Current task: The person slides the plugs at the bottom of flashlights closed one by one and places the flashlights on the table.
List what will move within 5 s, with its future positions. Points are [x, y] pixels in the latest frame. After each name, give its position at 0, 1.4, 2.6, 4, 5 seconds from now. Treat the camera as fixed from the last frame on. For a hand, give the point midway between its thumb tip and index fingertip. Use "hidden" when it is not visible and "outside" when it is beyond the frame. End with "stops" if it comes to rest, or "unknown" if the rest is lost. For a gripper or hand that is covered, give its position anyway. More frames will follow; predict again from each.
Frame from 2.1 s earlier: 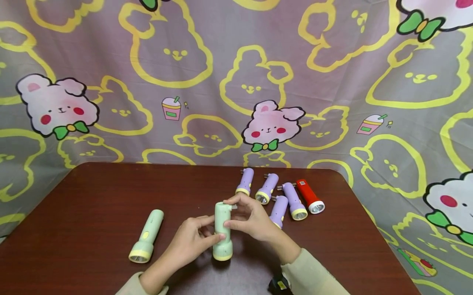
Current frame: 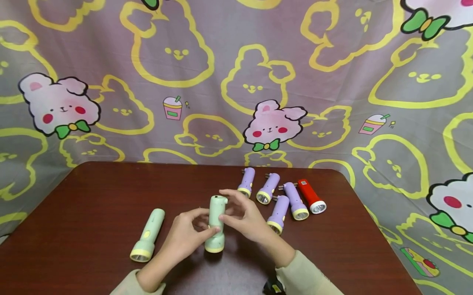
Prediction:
pale green flashlight: [217, 224] [207, 223] [194, 229] [170, 232] [166, 233]
left hand: [217, 222] [207, 221] [167, 214] [150, 222] [150, 222]
right hand: [218, 206] [205, 208] [192, 212] [170, 215] [167, 216]

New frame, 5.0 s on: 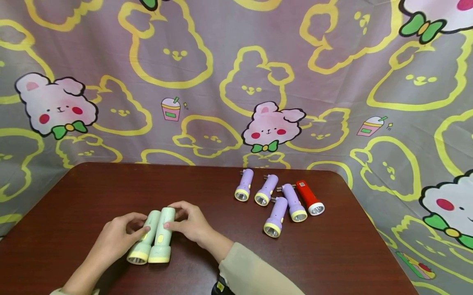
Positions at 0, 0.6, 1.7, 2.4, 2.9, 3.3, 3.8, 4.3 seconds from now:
right hand: [165, 218] [166, 219] [168, 222] [169, 221] [173, 218] [184, 216] [204, 208] [224, 197]

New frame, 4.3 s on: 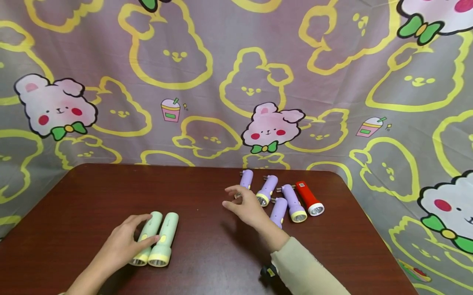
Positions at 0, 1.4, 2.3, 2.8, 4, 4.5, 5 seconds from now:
right hand: [224, 198] [247, 178] [239, 185] [241, 184] [244, 179] stops

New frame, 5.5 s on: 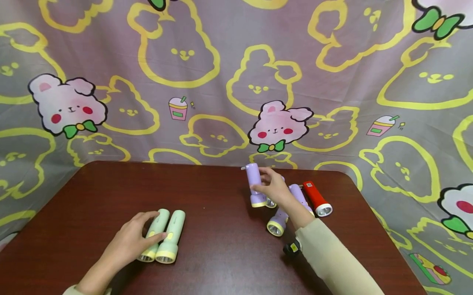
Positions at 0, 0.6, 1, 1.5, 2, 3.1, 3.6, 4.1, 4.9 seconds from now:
purple flashlight: [256, 185] [255, 190] [255, 193] [255, 197] [254, 202] [246, 209] [241, 209] [240, 210] [237, 211]
left hand: [163, 224] [163, 224] [163, 224] [163, 223] [166, 219] [213, 196] [230, 190] [236, 192] [234, 195]
right hand: [254, 178] [253, 182] [253, 185] [254, 188] [253, 196] [244, 202] [240, 202] [238, 201] [235, 203]

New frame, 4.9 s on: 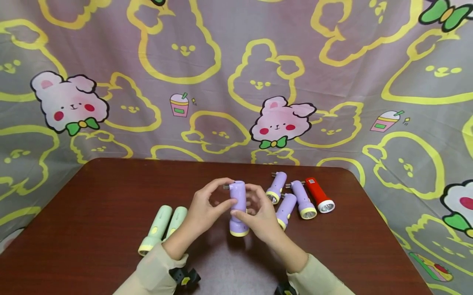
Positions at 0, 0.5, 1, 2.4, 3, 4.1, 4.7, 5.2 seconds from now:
purple flashlight: [238, 208] [237, 209] [236, 209] [235, 209] [234, 209] [234, 210] [232, 212] [229, 213]
left hand: [235, 192] [233, 192] [233, 192] [235, 191] [235, 193] [234, 193] [218, 193] [200, 193]

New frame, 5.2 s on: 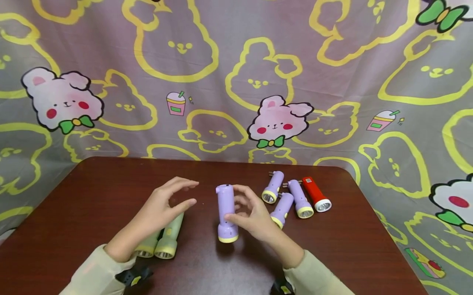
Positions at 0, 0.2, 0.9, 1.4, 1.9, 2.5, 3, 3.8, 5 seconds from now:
purple flashlight: [226, 213] [225, 214] [217, 217] [210, 221] [202, 224] [199, 227] [196, 230] [194, 232] [190, 234]
left hand: [197, 193] [189, 194] [172, 209] [171, 218] [173, 218] [176, 221] [176, 222] unknown
right hand: [226, 203] [223, 203] [217, 206] [207, 209] [196, 210] [192, 214] [189, 217] [187, 218] [188, 223]

